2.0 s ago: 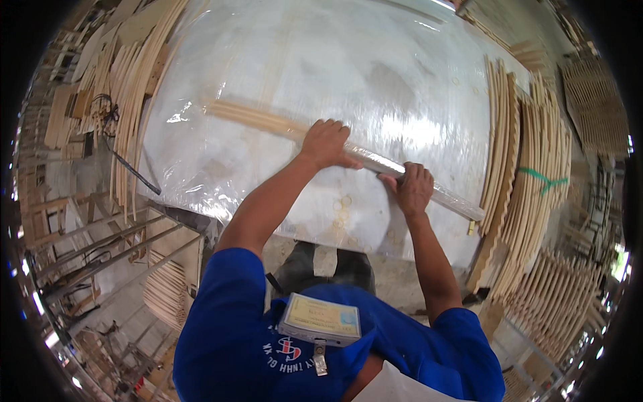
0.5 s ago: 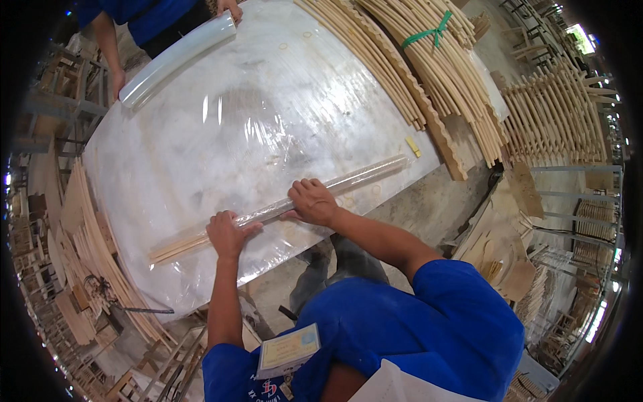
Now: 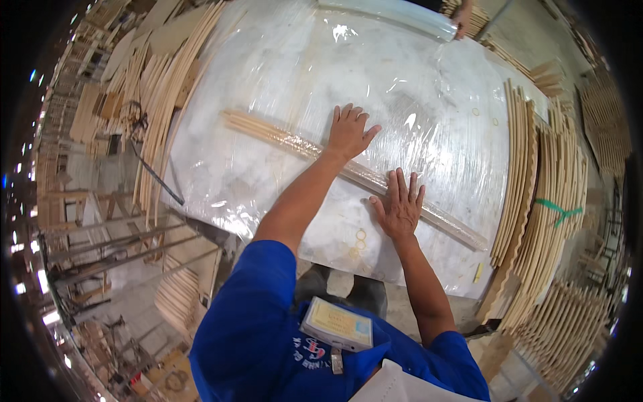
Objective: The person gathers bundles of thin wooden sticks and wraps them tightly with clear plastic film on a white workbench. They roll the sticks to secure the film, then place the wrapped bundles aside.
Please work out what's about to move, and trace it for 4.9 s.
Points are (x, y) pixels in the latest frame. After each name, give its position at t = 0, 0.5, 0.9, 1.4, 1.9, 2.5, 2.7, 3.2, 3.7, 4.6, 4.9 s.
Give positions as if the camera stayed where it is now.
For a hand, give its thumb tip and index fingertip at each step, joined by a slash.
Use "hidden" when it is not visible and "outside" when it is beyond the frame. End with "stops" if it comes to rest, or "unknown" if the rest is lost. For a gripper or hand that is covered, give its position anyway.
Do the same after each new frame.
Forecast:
bundle of wooden sticks in clear film: (357, 173) (379, 132) (374, 184) (391, 180) (397, 140) (356, 211) (366, 184) (393, 147) (368, 191) (376, 174) (370, 177)
left hand: (380, 135)/(369, 121) (380, 141)/(368, 99) (361, 187)/(347, 157) (354, 145)/(349, 129) (403, 106)/(390, 86) (360, 227)/(352, 185) (390, 176)/(378, 134) (415, 120)/(400, 93) (369, 195)/(350, 169) (384, 192)/(379, 156) (380, 195)/(370, 165)
right hand: (374, 203)/(395, 177) (414, 152)/(432, 134) (395, 209)/(419, 200) (411, 163)/(438, 152) (412, 164)/(434, 148) (384, 242)/(405, 229) (399, 201)/(421, 185) (422, 168)/(440, 152) (385, 214)/(399, 206) (419, 156)/(432, 145) (385, 201)/(409, 193)

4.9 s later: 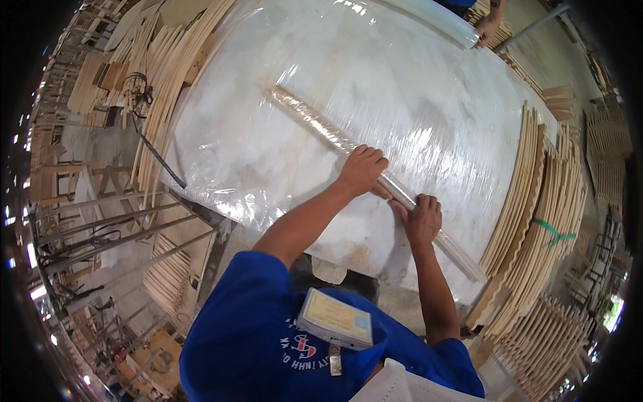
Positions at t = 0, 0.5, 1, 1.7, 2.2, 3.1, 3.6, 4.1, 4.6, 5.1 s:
bundle of wooden sticks in clear film: (382, 178) (349, 184) (348, 150) (357, 139) (350, 174) (362, 164) (358, 138) (363, 153) (347, 135) (366, 145)
left hand: (391, 197)/(384, 166) (377, 179)/(362, 137) (356, 174)/(342, 141) (359, 128)/(346, 113) (359, 165)/(338, 150) (361, 170)/(345, 137) (381, 97)/(362, 73) (369, 168)/(355, 137) (366, 92)/(347, 76) (349, 148)/(339, 120)
right hand: (394, 203)/(418, 198) (378, 199)/(401, 185) (372, 186)/(396, 172) (402, 148)/(416, 133) (387, 201)/(403, 189) (381, 185)/(407, 176) (388, 165)/(409, 147) (384, 170)/(404, 168) (391, 159)/(404, 152) (386, 136)/(395, 146)

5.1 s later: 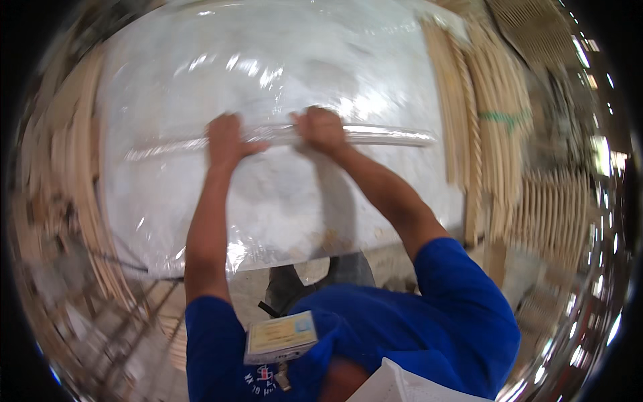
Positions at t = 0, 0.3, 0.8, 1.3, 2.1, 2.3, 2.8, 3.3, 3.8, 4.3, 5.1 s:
bundle of wooden sticks in clear film: (281, 135) (285, 154) (276, 101) (265, 168) (265, 118) (276, 138) (256, 180) (217, 181) (212, 189) (238, 179) (264, 253)
left hand: (267, 145)/(244, 125) (248, 168)/(224, 147) (260, 88)/(239, 82) (272, 148)/(264, 153) (276, 131)/(250, 109) (283, 153)/(256, 128) (158, 173)/(152, 197) (156, 177)/(158, 177) (156, 175)/(160, 177) (159, 175)/(160, 180) (200, 357)/(202, 349)
right hand: (296, 115)/(310, 119) (292, 163)/(299, 148) (297, 71)/(309, 54) (319, 175)/(336, 154) (304, 119)/(324, 110) (306, 155)/(330, 138) (307, 191)/(327, 170) (217, 164)/(208, 144) (167, 176)/(167, 172) (262, 137)/(267, 135) (250, 121)/(275, 115)

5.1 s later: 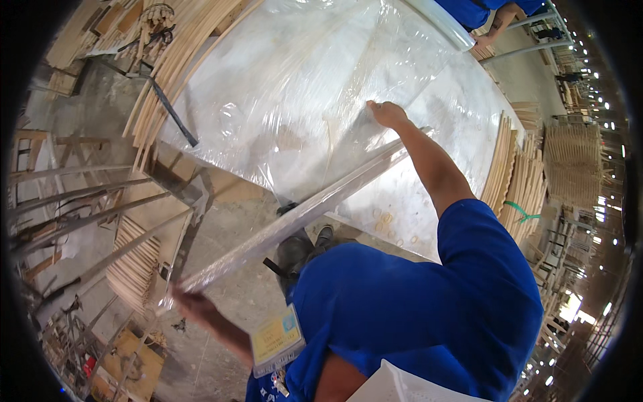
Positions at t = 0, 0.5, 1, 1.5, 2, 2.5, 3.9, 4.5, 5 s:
bundle of wooden sticks in clear film: (311, 209) (230, 325) (404, 397) (466, 65) (501, 110) (515, 148) (402, 364) (411, 356) hidden
left hand: (171, 285)/(175, 278) outside unknown
right hand: (366, 100)/(378, 110) (312, 303)/(280, 280) (376, 249)/(388, 221) (397, 247)/(409, 239) (402, 256)/(401, 248) (400, 259)/(403, 253) (389, 348)/(379, 356) (368, 283)/(362, 282) (380, 301)/(381, 299)

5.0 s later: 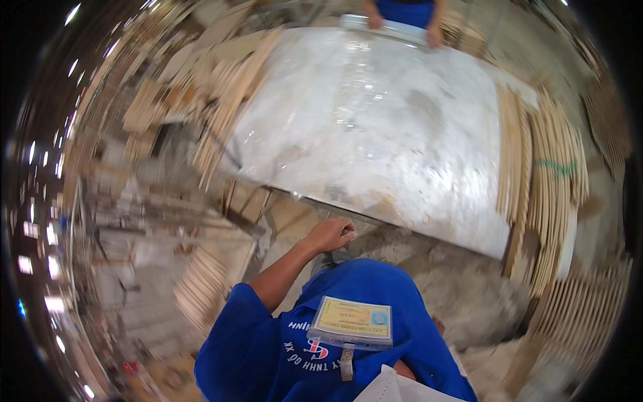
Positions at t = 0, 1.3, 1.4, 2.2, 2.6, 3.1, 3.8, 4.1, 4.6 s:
bunch of bare thin wooden sticks: (233, 100) (231, 88) (236, 87) (225, 101) (225, 102) (221, 114) (263, 20) outside outside
left hand: (351, 235)/(346, 231) (244, 135)/(235, 130) (248, 136)/(240, 131) (240, 140)/(235, 134) (231, 153)/(236, 151) (228, 107)/(245, 115) (228, 1)/outside (322, 84)/(323, 74) (357, 87)/(356, 79)
right hand: (430, 314)/(432, 313) (252, 114)/(256, 131) (254, 111)/(255, 130) (239, 114)/(238, 123) (237, 115)/(238, 121) (229, 118)/(229, 123) (255, 73)/(260, 61) (297, 102)/(312, 69) (295, 21)/(307, 10)

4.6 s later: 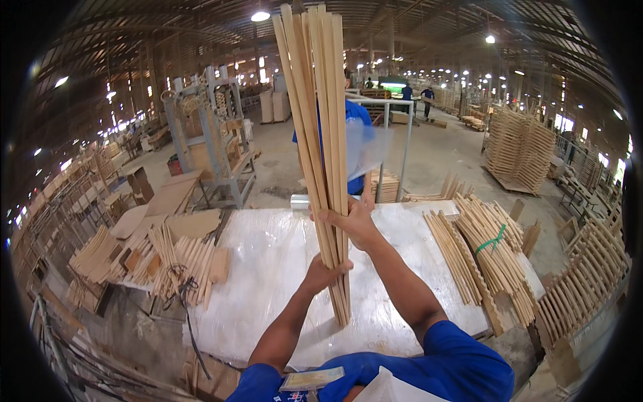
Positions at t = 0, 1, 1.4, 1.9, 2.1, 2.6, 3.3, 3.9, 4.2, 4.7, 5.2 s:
bunch of bare thin wooden sticks: (327, 176) (325, 232) (283, 235) (272, 263) (260, 268) (310, 243) (367, 334) (358, 346) (352, 344) (357, 341) (353, 338)
small piece of clear plastic: hidden (474, 187) (456, 311) (512, 316) (492, 303) hidden hidden hidden hidden hidden hidden
left hand: (352, 262)/(344, 255) (341, 268)/(333, 267) (325, 276)/(321, 271) (291, 270)/(288, 264) (277, 273)/(277, 269) (347, 272)/(340, 271) (368, 340)/(365, 346) (353, 346)/(350, 349) (349, 346)/(348, 347) (350, 348)/(350, 347) (344, 342)/(341, 346)
right hand: (319, 212)/(318, 200) (482, 195)/(477, 194) (445, 318)/(450, 313) (510, 315)/(510, 316) (491, 304)/(491, 304) (466, 289)/(466, 286) (368, 319)/(364, 324) (367, 331)/(364, 335) (366, 331)/(362, 335) (366, 332)/(364, 335) (363, 329)/(358, 333)

